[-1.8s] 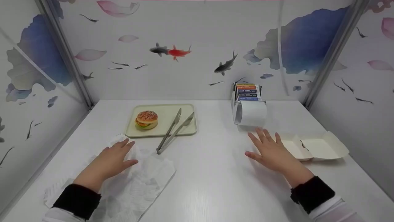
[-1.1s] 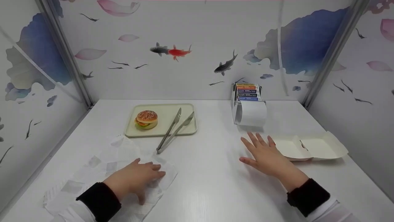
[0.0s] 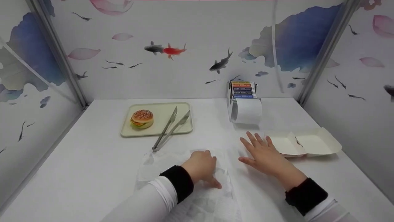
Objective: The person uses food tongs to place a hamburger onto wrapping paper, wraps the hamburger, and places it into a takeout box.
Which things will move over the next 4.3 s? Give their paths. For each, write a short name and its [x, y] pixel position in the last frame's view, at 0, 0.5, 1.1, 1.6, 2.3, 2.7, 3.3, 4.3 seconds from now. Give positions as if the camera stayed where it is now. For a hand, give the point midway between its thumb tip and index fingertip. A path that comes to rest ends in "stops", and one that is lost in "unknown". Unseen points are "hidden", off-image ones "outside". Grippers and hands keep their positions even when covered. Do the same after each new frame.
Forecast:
printed white wrapping paper: [194, 192] [206, 194] [203, 185] stops
metal food tongs: [170, 128] [170, 128] [170, 128] [173, 126] [189, 107] [208, 96] [235, 100] [251, 103]
left hand: [218, 174] [227, 170] [188, 138] [164, 144] [178, 123] [192, 120] [211, 128] [208, 139]
right hand: [243, 149] [244, 149] [247, 145] [246, 144] [242, 131] [234, 114] [231, 117] [242, 114]

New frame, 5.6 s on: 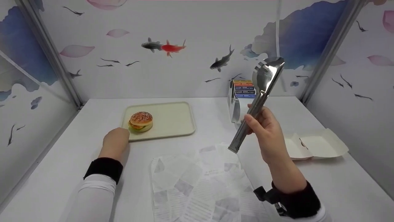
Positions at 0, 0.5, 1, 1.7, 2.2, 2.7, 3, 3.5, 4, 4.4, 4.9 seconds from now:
printed white wrapping paper: [202, 188] [202, 188] [202, 188] [202, 188] [202, 188] [202, 188] [202, 188] [202, 188] [203, 189] [205, 191] [205, 201]
metal food tongs: [257, 106] [249, 109] [212, 129] [195, 128] [193, 130] [203, 125] [213, 121] [227, 125] [233, 141] [236, 165] [240, 174]
sesame bun hamburger: [141, 122] [157, 124] [167, 125] [171, 125] [170, 124] [179, 116] [187, 107] [197, 107] [198, 128] [197, 160] [204, 176]
right hand: [249, 112] [243, 115] [225, 136] [206, 126] [206, 131] [221, 130] [232, 131] [246, 136] [253, 147] [257, 166] [262, 168]

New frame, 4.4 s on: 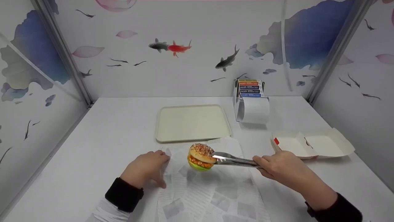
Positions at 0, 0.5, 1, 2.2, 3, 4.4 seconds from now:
printed white wrapping paper: [208, 186] [208, 196] [208, 196] [208, 196] [208, 196] [196, 164]
metal food tongs: [239, 162] [243, 170] [259, 159] [226, 130] [221, 125] [225, 129]
sesame bun hamburger: [201, 157] [207, 173] [207, 175] [207, 175] [207, 175] [200, 183]
left hand: [170, 174] [170, 174] [170, 174] [169, 174] [170, 174] [167, 161]
right hand: [260, 163] [265, 165] [272, 159] [239, 140] [240, 136] [238, 181]

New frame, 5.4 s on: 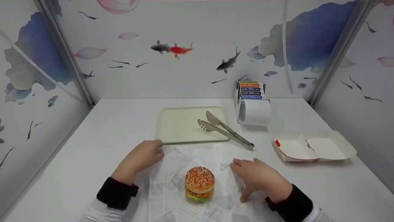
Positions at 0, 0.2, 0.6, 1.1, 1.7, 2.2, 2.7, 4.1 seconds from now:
printed white wrapping paper: [196, 164] [196, 163] [194, 158] [203, 185] [206, 182] [207, 183] [207, 181] [202, 173]
sesame bun hamburger: [199, 183] [200, 182] [199, 178] [195, 165] [197, 175] [198, 175] [197, 174] hidden
left hand: [167, 154] [172, 152] [171, 144] [191, 153] [203, 177] stops
right hand: [238, 183] [238, 183] [237, 181] [234, 178] [234, 178] [233, 179] [233, 197] [224, 165]

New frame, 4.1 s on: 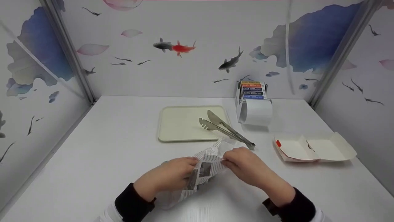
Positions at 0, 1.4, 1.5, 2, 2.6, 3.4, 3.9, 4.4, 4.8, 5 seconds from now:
printed white wrapping paper: [203, 171] [206, 176] [206, 176] [205, 176] [209, 168] [210, 166] [211, 164] [211, 161] [214, 160] [213, 164]
left hand: [202, 176] [206, 168] [206, 168] [203, 176] [209, 179] [205, 175] [212, 176] [216, 174] [220, 173] [215, 171]
right hand: [226, 164] [221, 160] [218, 166] [219, 171] [219, 169] [253, 154] [259, 168] [250, 148] [234, 140] [222, 144]

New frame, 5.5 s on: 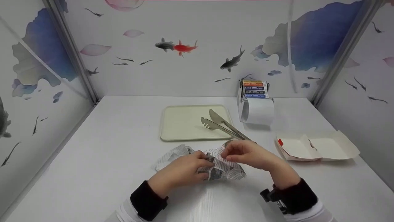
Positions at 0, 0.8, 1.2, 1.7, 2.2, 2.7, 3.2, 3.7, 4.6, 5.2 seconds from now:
printed white wrapping paper: [214, 162] [214, 162] [212, 166] [216, 165] [216, 164] [215, 164] [207, 167] [204, 166] [207, 161] [212, 161]
left hand: [214, 170] [216, 172] [211, 165] [214, 170] [213, 172] [211, 171] [188, 164] [166, 169] [179, 144] [210, 153]
right hand: [227, 157] [225, 153] [221, 169] [225, 153] [228, 159] [224, 159] stops

